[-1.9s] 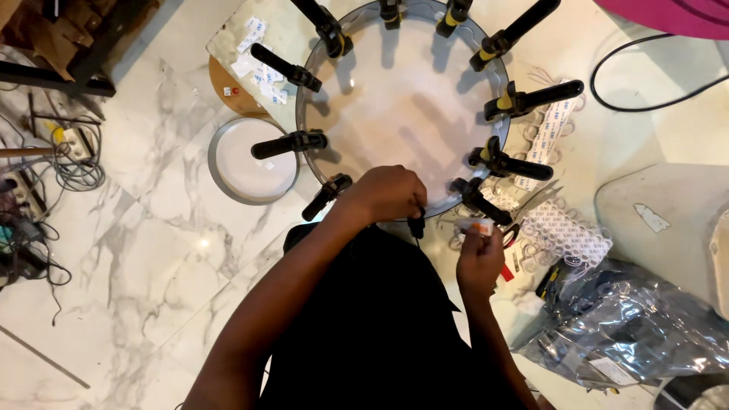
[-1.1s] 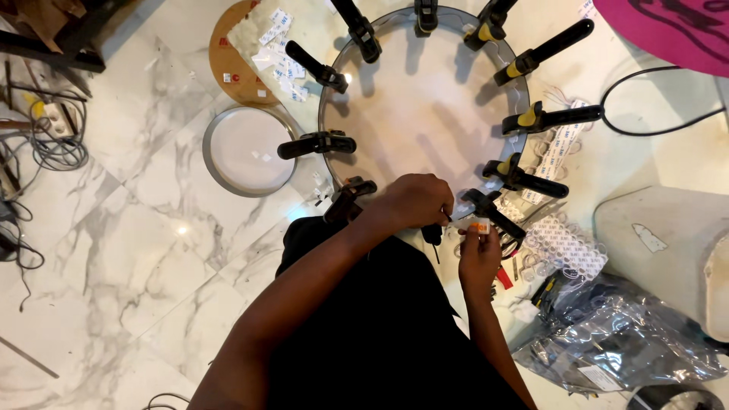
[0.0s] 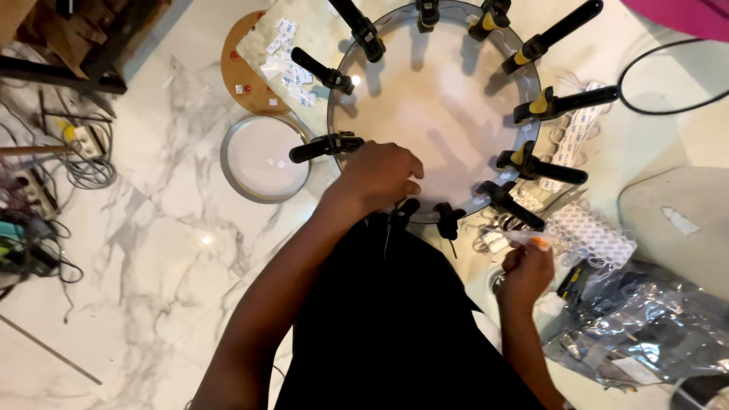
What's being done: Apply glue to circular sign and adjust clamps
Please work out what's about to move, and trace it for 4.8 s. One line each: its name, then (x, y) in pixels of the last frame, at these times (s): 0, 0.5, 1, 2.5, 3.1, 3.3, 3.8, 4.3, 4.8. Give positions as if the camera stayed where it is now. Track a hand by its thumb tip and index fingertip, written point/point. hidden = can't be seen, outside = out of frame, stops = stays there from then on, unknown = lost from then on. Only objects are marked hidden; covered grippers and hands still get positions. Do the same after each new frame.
small white glue bottle with orange label: (535, 243) (475, 246) (453, 233) (532, 257) (442, 175) (433, 182) (477, 203) (582, 261) (565, 255)
black spring clamp with yellow pads: (363, 203) (363, 203) (363, 203) (379, 193) (358, 204) stops
left hand: (420, 187)/(418, 177) (420, 203)/(421, 199) (414, 198)/(415, 197) (393, 209)/(397, 202) (350, 229)/(343, 210) (355, 229)/(344, 210) (356, 230)/(346, 207) (335, 231)/(346, 207) (348, 229)/(344, 209)
right hand: (533, 242)/(530, 243) (474, 251)/(471, 246) (446, 238)/(452, 227) (538, 261)/(524, 251) (446, 186)/(438, 170) (435, 187)/(422, 178) (480, 203)/(465, 193) (596, 266)/(574, 260) (577, 260)/(557, 255)

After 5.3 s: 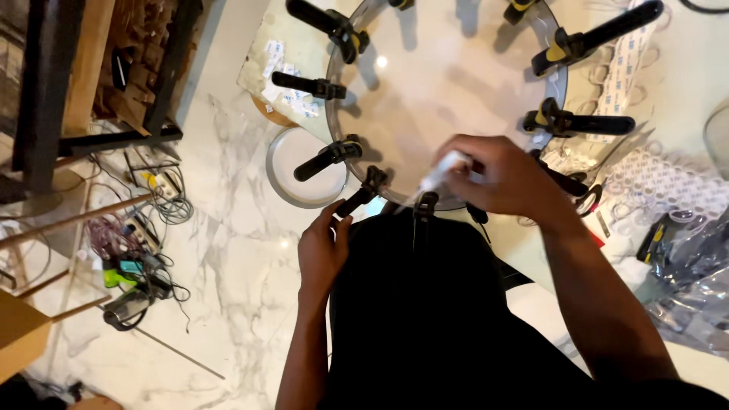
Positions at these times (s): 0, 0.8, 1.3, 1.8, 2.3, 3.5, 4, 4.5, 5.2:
small white glue bottle with orange label: (444, 170) (410, 169) (410, 172) (411, 176) (450, 161) (547, 177) (551, 233) (526, 199) (531, 191)
left hand: (348, 218)/(344, 202) (342, 208)/(339, 200) (344, 208)/(341, 199) (345, 208)/(341, 200) (344, 210)/(340, 202) (336, 227)/(337, 212) (345, 178)/(345, 175) (356, 170)/(349, 166) (359, 168)/(357, 159)
right hand: (452, 183)/(443, 174) (412, 175)/(401, 167) (410, 180)/(398, 171) (413, 184)/(403, 175) (458, 171)/(447, 152) (536, 194)/(540, 175) (523, 220)/(531, 229) (496, 186)/(512, 202) (504, 176)/(518, 195)

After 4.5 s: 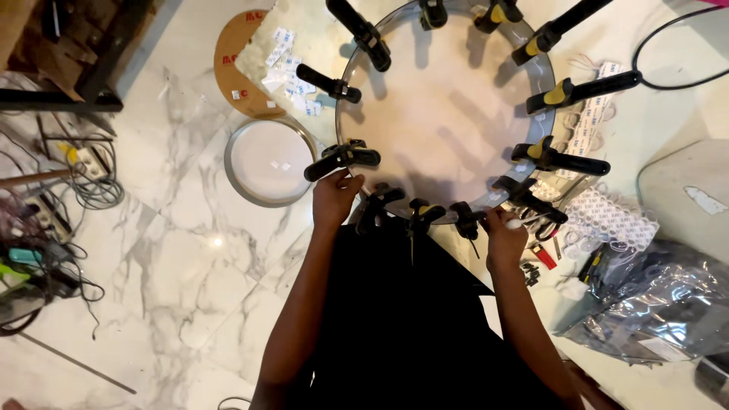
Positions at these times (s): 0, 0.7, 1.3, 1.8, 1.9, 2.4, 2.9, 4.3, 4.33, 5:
small white glue bottle with orange label: (511, 222) (514, 215) (510, 204) (505, 199) (506, 199) (510, 204) (515, 210) (517, 213) stops
left hand: (361, 177)/(349, 171) (361, 174)/(357, 165) (370, 166)/(354, 170) (378, 180)/(370, 187) (375, 174)/(363, 180) (374, 168)/(359, 170) (369, 163)/(360, 175) (376, 165)/(358, 144) (375, 164)/(356, 144) (374, 158)/(355, 143)
right hand: (485, 207)/(499, 224) (493, 199)/(504, 217) (490, 190)/(496, 207) (489, 189)/(492, 198) (488, 190)/(491, 199) (491, 191)/(492, 200) (498, 192)/(500, 211) (504, 195)/(505, 212) stops

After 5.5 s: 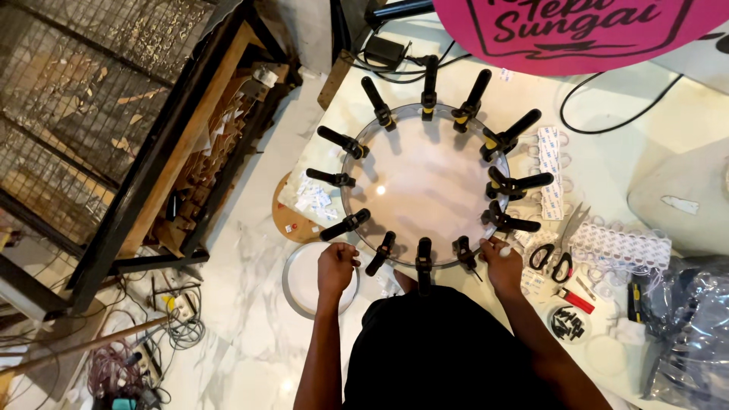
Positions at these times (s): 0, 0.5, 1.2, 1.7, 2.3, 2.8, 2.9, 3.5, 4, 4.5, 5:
small white glue bottle with orange label: (505, 251) (504, 249) (504, 251) (473, 253) (390, 203) (374, 207) (373, 208) (399, 200) (379, 176) (358, 180) (357, 185)
black spring clamp with yellow pads: (345, 224) (345, 224) (345, 224) (340, 219) (334, 203) (333, 201) (333, 200) (339, 209) (347, 216) stops
left hand: (350, 248)/(353, 250) (352, 244)/(355, 245) (344, 248)/(346, 247) (331, 230)/(323, 213) (321, 197)/(316, 192) (321, 195)/(316, 190) (321, 195)/(315, 190) (325, 212)/(320, 203) (308, 175)/(297, 162) (309, 158)/(307, 151) (308, 158)/(307, 151)
right hand: (482, 239)/(491, 257) (479, 239)/(487, 254) (480, 240)/(488, 254) (472, 264)/(461, 249) (394, 211)/(390, 203) (374, 211)/(374, 207) (374, 211)/(375, 208) (401, 205)/(397, 200) (384, 186)/(379, 175) (363, 188)/(362, 180) (361, 193)/(363, 184)

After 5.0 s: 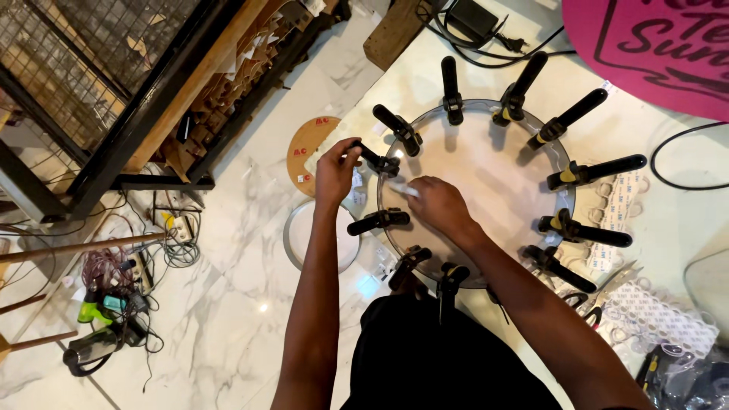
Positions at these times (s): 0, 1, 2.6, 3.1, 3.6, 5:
small white glue bottle with orange label: (404, 189) (428, 160) (575, 407) (567, 409) (577, 384) hidden
small black spring clamp: (376, 159) (387, 171) stops
black spring clamp with yellow pads: (398, 129) (412, 116) (512, 218) stops
left hand: (360, 148)/(359, 138) (400, 95)/(397, 92) (346, 216)/(356, 201) (400, 293)/(398, 289) (399, 295)/(395, 290) (388, 292)/(383, 289)
right hand: (407, 200)/(410, 189) (424, 168)/(432, 162) (562, 400)/(569, 398) (562, 404)/(567, 401) (573, 381)/(583, 378) outside

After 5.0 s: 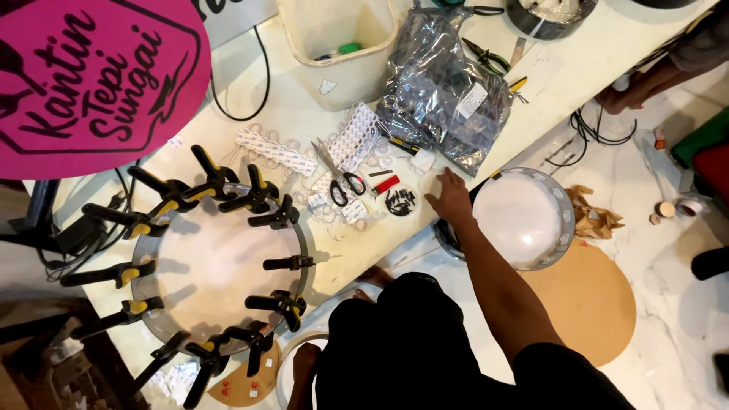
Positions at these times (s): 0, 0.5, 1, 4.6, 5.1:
round translucent plastic lid: (436, 186) (438, 186) (397, 199) (384, 228) (384, 228)
left hand: (320, 355)/(316, 358) (324, 354)/(322, 360) (321, 350)/(323, 346) (318, 383)/(320, 380) outside
right hand: (426, 195)/(439, 174) (420, 195)/(448, 173) (385, 214)/(402, 181) unknown

